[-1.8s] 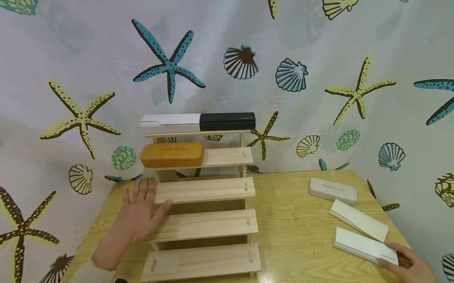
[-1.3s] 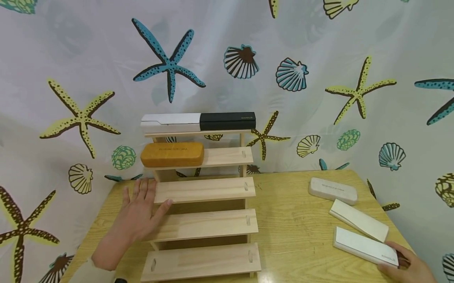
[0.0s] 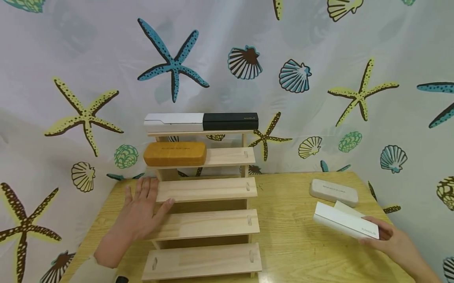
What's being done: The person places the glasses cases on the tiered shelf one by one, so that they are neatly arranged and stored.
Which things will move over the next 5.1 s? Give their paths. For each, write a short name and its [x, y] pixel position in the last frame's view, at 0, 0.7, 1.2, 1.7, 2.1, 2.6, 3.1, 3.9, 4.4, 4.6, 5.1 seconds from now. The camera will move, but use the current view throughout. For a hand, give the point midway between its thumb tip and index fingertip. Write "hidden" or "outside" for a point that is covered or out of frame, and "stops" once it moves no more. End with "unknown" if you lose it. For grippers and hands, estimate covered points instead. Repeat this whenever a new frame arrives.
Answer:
white rectangular glasses case: [346, 222] [316, 189] [298, 170] [277, 159] [261, 155] [248, 153] [239, 153] [233, 154] stops
right hand: [335, 217] [309, 185] [291, 170] [274, 159] [260, 155] [248, 152] [241, 152] [234, 152] stops

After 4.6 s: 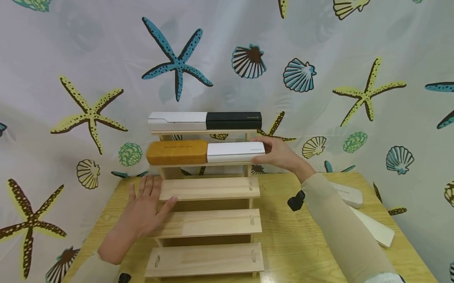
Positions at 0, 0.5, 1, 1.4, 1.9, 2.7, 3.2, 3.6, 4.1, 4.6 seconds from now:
cream glasses case with curved flap: [375, 228] [375, 228] [375, 228] [375, 228] [375, 228] [375, 228] [375, 228] [363, 222] stops
right hand: [236, 151] [236, 151] [236, 150] [254, 153] [294, 169] [351, 211] [356, 222] stops

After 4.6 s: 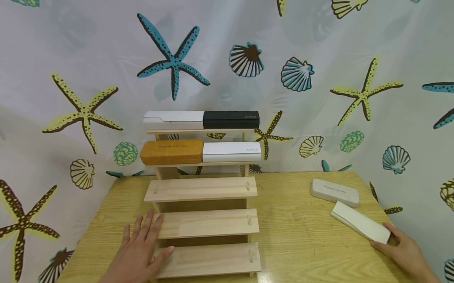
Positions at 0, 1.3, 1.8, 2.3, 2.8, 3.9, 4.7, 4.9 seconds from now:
cream glasses case with curved flap: [360, 222] [346, 212] [327, 202] [297, 194] [266, 189] [209, 185] [180, 189] [177, 189]
right hand: [350, 220] [340, 207] [325, 196] [298, 189] [269, 184] [219, 179] [193, 183] [189, 182]

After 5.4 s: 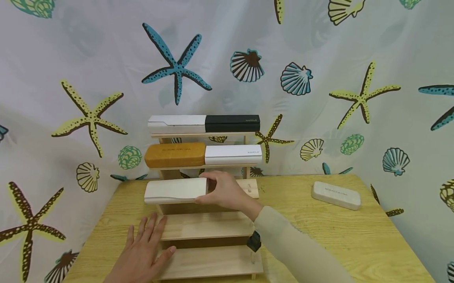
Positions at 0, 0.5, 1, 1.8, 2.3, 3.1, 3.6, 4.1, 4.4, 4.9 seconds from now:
right hand: [188, 183] [189, 183] [189, 183] [201, 182] [250, 184] [314, 177] [321, 184] [323, 186] [322, 188] [324, 192]

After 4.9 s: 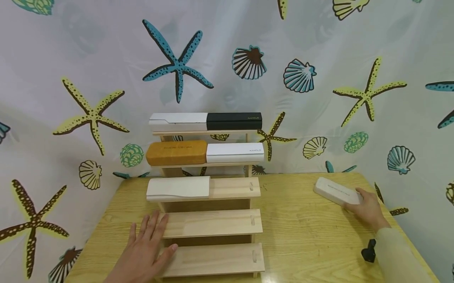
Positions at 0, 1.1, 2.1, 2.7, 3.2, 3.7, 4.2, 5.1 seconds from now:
light grey rounded glasses case: [338, 193] [337, 191] [302, 184] [277, 186] [261, 185] [251, 186] [245, 185] [239, 185]
right hand: [326, 190] [322, 189] [296, 180] [275, 180] [259, 179] [249, 180] [244, 180] [238, 179]

